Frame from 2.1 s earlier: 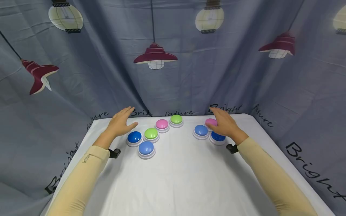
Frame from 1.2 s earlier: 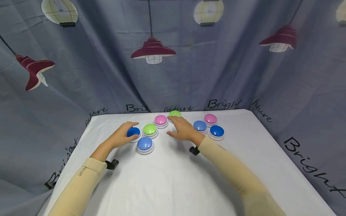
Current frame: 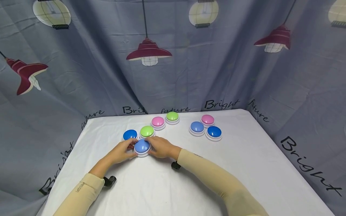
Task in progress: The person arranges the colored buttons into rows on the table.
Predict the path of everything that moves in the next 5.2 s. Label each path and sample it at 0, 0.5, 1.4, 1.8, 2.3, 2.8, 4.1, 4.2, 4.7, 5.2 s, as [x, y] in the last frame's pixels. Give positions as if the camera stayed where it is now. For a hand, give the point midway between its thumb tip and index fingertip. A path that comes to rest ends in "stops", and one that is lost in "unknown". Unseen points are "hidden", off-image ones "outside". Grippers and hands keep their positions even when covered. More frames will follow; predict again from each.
light blue button: [142, 148] [142, 150] [155, 167] [158, 172] stops
left hand: [142, 148] [143, 150] [155, 167] [158, 172] [158, 174] [154, 170] [148, 131] [148, 131] [149, 132] [152, 135]
right hand: [150, 146] [151, 148] [164, 166] [166, 171] [166, 174] [169, 170] [160, 133] [158, 133] [156, 132] [159, 135]

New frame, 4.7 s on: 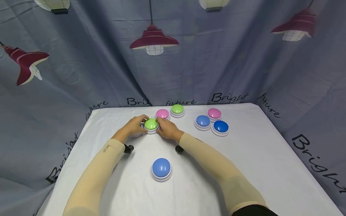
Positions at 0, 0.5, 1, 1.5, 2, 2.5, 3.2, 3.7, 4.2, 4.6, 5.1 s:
green button: [151, 125] [154, 129] [160, 137] [163, 144] [163, 148] stops
pink button: [163, 115] [163, 115] [163, 115] [163, 115] [163, 115] [163, 115] [163, 115] [163, 115] [162, 116] [162, 116] [170, 119]
left hand: [153, 126] [156, 129] [161, 137] [163, 144] [164, 149] [164, 148] [162, 137] [162, 120] [163, 117] [165, 116] [172, 119]
right hand: [160, 126] [164, 129] [169, 136] [172, 144] [172, 148] [173, 149] [174, 136] [173, 118] [170, 116] [170, 116] [178, 119]

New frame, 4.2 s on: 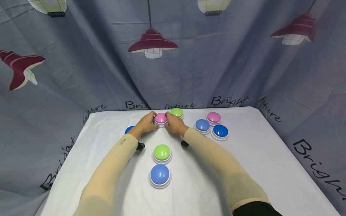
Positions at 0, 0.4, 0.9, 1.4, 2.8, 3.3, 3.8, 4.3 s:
pink button: [161, 119] [161, 119] [169, 123] [178, 134] [183, 154] stops
left hand: [162, 121] [164, 120] [171, 123] [181, 131] [186, 154] [185, 153] [179, 141] [173, 121]
right hand: [169, 120] [169, 120] [177, 123] [186, 134] [191, 155] [192, 155] [196, 140] [188, 120]

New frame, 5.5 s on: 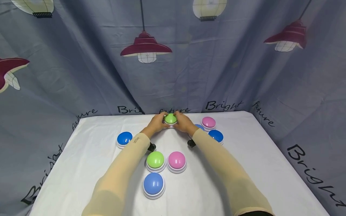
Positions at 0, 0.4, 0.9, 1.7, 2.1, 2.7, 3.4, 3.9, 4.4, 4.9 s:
green button: [170, 119] [170, 122] [172, 130] [176, 155] [178, 170] [179, 181] stops
left hand: [173, 119] [173, 122] [175, 131] [179, 157] [180, 173] [180, 184] [179, 184] [179, 182] [182, 153] [192, 131]
right hand: [177, 120] [178, 122] [180, 132] [185, 158] [187, 173] [187, 184] [185, 183] [185, 184] [194, 156] [205, 133]

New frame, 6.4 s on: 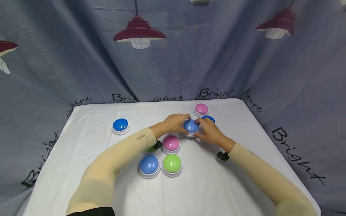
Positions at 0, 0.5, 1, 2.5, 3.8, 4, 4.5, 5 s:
light blue button: [191, 127] [192, 141] [190, 143] [188, 140] stops
left hand: [193, 127] [195, 140] [194, 142] [168, 125] [120, 127] [120, 127] [121, 127] [124, 123]
right hand: [198, 129] [199, 141] [198, 143] [186, 127] [132, 124] [131, 125] [128, 126] [131, 123]

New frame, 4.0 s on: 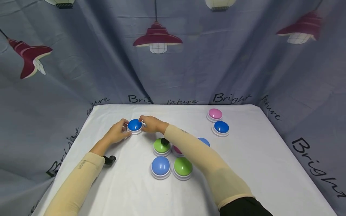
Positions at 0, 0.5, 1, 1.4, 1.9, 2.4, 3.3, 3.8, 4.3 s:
dark blue button: [135, 126] [135, 126] [137, 123] [147, 121] [162, 124] [185, 135] [206, 162] [206, 165] [205, 166]
left hand: [134, 128] [135, 127] [138, 124] [148, 122] [163, 127] [187, 137] [207, 164] [207, 167] [206, 167]
right hand: [145, 126] [142, 128] [145, 124] [155, 120] [171, 125] [196, 137] [216, 166] [216, 170] [215, 170]

